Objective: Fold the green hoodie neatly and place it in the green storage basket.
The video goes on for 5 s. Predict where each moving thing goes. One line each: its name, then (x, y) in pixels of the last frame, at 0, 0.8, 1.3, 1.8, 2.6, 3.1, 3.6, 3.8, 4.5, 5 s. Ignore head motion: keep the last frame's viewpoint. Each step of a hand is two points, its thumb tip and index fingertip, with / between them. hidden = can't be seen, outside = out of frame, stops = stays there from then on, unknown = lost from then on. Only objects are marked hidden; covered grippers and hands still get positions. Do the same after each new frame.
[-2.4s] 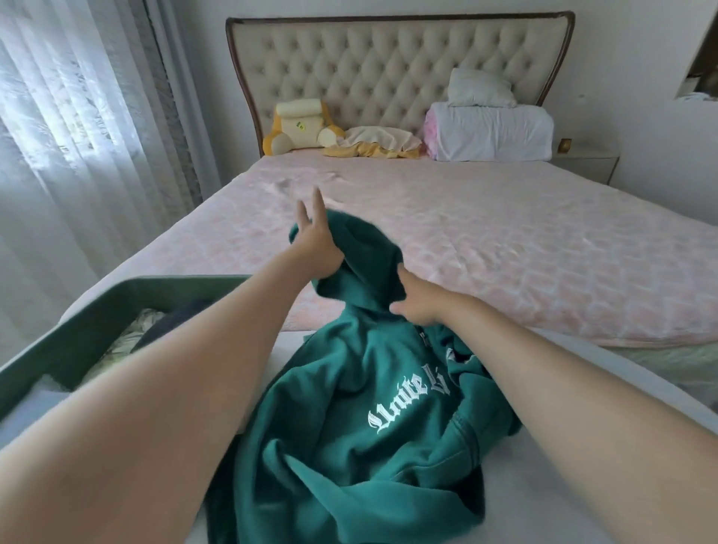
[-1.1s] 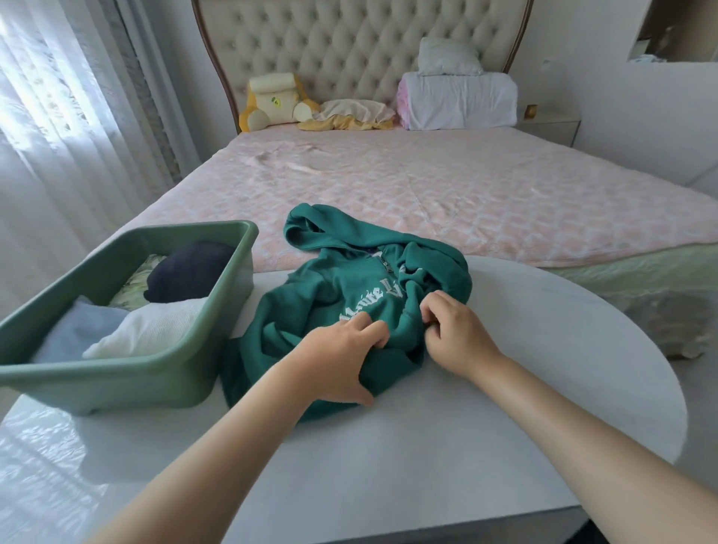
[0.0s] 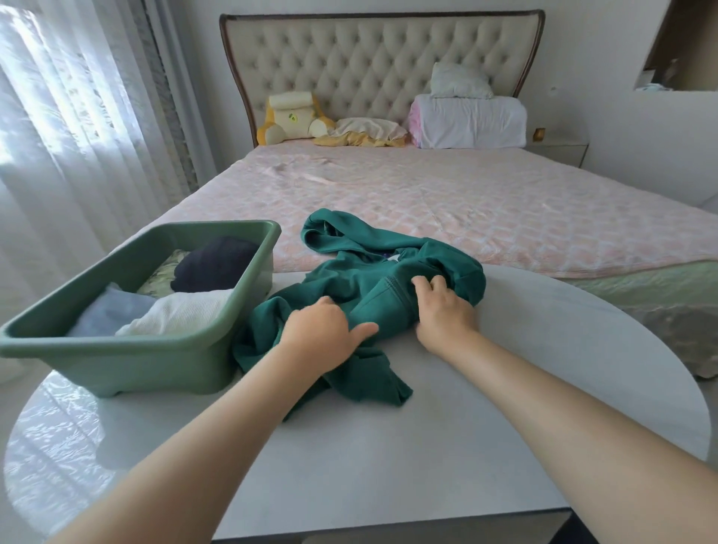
green zip-up hoodie: (370, 301) (352, 301) (365, 291) (374, 289) (379, 301) (383, 305) (383, 312) (383, 317) (406, 389) (406, 394)
left hand: (375, 332)/(332, 345) (319, 293)/(308, 283) (374, 370)/(390, 318) (323, 297)/(350, 296) (339, 343)/(357, 312) (335, 272)/(338, 270) (351, 292)/(364, 294) (351, 291)/(368, 290) (379, 302)/(388, 291) (397, 317)/(387, 344)
right hand: (428, 317)/(417, 281) (404, 269)/(397, 244) (412, 314)/(391, 273) (460, 304)/(428, 304) (434, 353)/(396, 330) (482, 305)/(457, 311) (387, 362)/(401, 292) (425, 328)/(403, 293) (422, 355)/(410, 319) (419, 302)/(435, 323)

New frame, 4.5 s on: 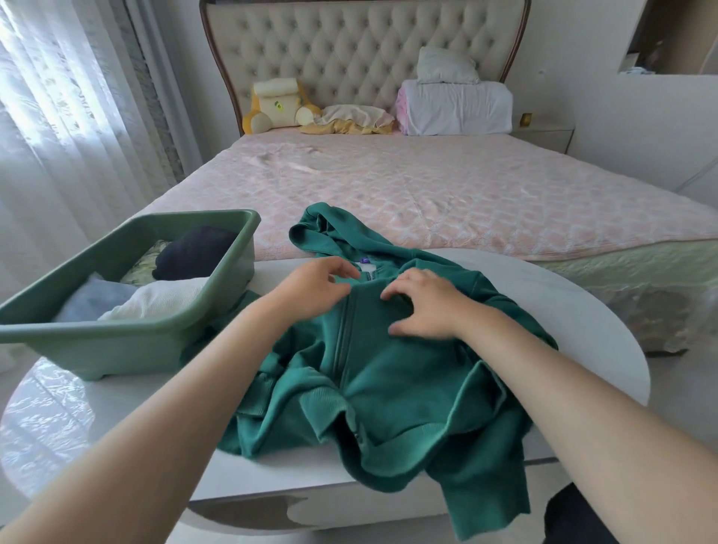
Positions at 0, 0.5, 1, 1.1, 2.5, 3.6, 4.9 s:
green zip-up hoodie: (376, 365) (375, 369) (372, 352) (367, 346) (378, 338) (380, 345) (388, 367)
left hand: (349, 285)/(358, 274) (367, 299)/(359, 324) (373, 292)/(354, 271) (364, 283)/(346, 265) (392, 255)/(387, 263) (444, 329)/(431, 272) (424, 304)/(430, 297)
right hand: (391, 334)/(381, 301) (388, 284)/(404, 304) (386, 296)/(395, 269) (382, 287)/(391, 263) (430, 282)/(427, 301) (467, 295)/(468, 272) (445, 303)/(448, 283)

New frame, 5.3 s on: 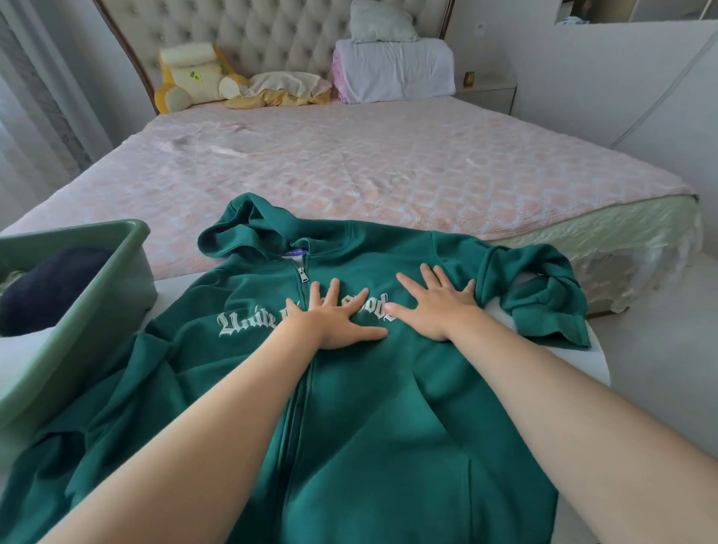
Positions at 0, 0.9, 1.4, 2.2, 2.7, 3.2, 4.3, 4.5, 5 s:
green zip-up hoodie: (331, 381) (328, 374) (325, 358) (345, 345) (328, 369) (287, 411) (305, 403) (316, 418) (328, 414)
left hand: (387, 332)/(368, 291) (208, 318)/(182, 306) (183, 276)/(190, 280) (266, 299)/(251, 268) (212, 300)/(227, 297) (162, 404)/(155, 329) (123, 480)/(160, 476) (69, 499)/(130, 530) outside/(237, 528)
right hand: (384, 304)/(401, 272) (253, 321)/(238, 290) (265, 326)/(256, 281) (275, 297)/(284, 265) (254, 307)/(253, 310) (140, 357)/(120, 366) (233, 482)/(212, 478) (252, 437)/(227, 435) (280, 461)/(267, 404)

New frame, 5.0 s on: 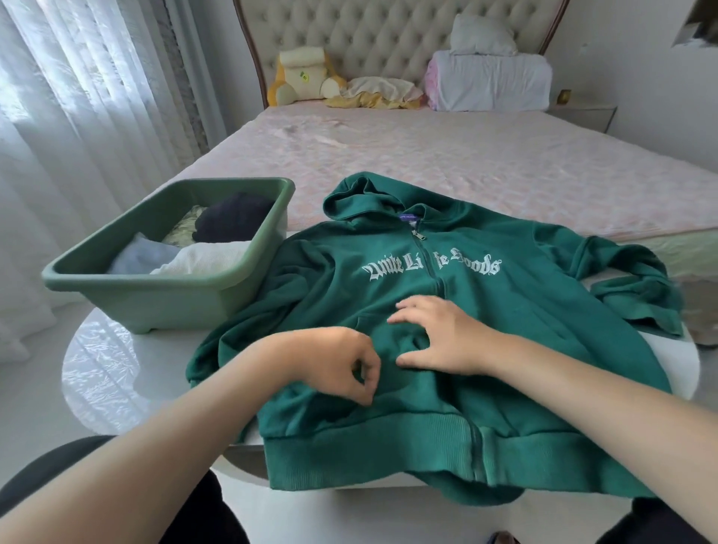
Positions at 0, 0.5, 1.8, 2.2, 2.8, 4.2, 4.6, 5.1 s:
green zip-up hoodie: (443, 331) (447, 327) (443, 344) (437, 340) (431, 346) (422, 309) (432, 337) (433, 338)
left hand: (370, 401)/(371, 392) (375, 367)/(370, 364) (409, 340)/(417, 347) (420, 341)/(383, 295) (370, 259)/(370, 261) (359, 197)/(369, 189) (389, 282)/(394, 283) (377, 258)/(378, 224)
right hand: (398, 361)/(387, 322) (389, 421)/(380, 383) (454, 340)/(434, 343) (464, 340)/(461, 306) (428, 265)/(409, 266) (431, 215)/(426, 191) (447, 244)/(436, 215) (428, 247)/(422, 245)

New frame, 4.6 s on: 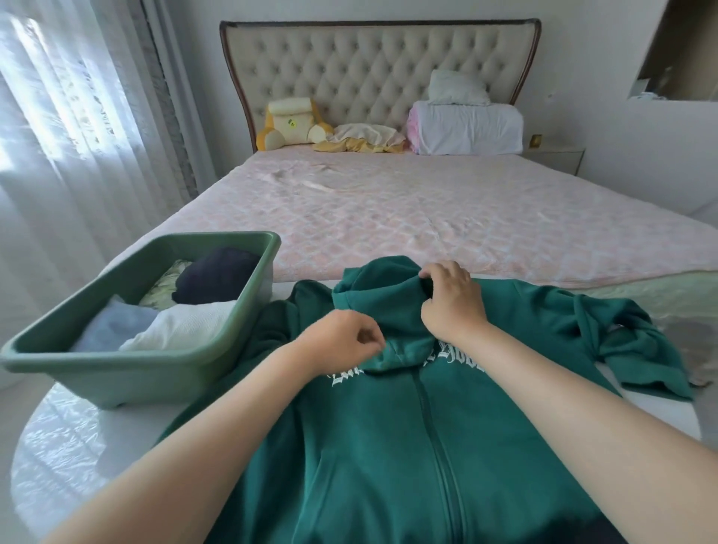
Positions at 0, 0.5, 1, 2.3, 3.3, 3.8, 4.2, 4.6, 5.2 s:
green zip-up hoodie: (424, 404) (425, 403) (428, 417) (416, 388) (425, 420) (423, 418) (424, 406) (425, 405) (422, 421)
left hand: (377, 346)/(382, 346) (365, 317)/(364, 280) (414, 348)/(396, 330) (326, 286)/(349, 276) (458, 335)/(448, 323) (398, 321)/(422, 317) (425, 283)/(404, 304) (427, 296)/(442, 291) (434, 339)/(410, 315)
right hand: (435, 302)/(422, 272) (416, 305)/(410, 303) (441, 335)/(456, 333) (441, 290)/(418, 292) (491, 328)/(453, 321) (485, 317)/(448, 296) (436, 316)/(424, 310) (465, 292)/(460, 286) (429, 324)/(427, 303)

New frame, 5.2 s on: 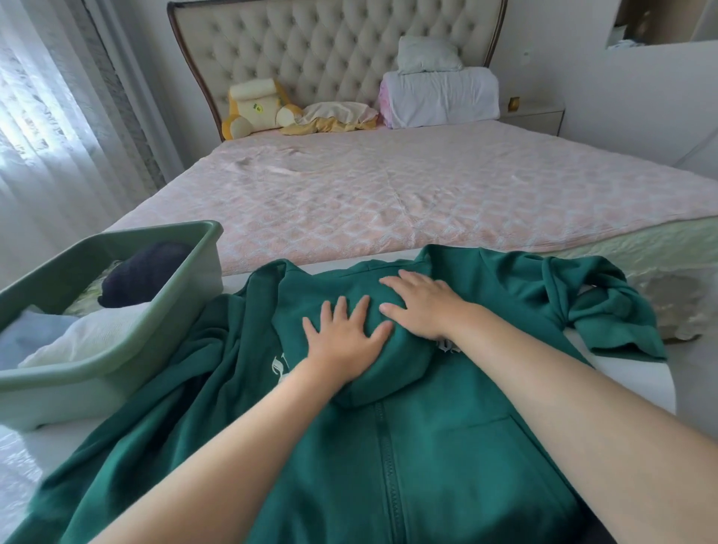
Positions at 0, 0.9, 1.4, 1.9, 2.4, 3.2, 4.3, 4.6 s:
green zip-up hoodie: (381, 409) (383, 388) (382, 384) (380, 387) (387, 394) (330, 424) (386, 399) (385, 402)
left hand: (387, 320)/(365, 297) (283, 273)/(286, 255) (341, 280)/(332, 268) (389, 337)/(356, 292) (351, 353)/(337, 309) (187, 397)/(188, 355) (303, 357)/(284, 322) (263, 362)/(303, 342)
right hand: (384, 304)/(383, 282) (396, 258)/(403, 240) (348, 288)/(361, 267) (359, 286)/(367, 263) (350, 319)/(353, 290) (211, 357)/(199, 352) (419, 301)/(427, 300) (354, 338)/(317, 321)

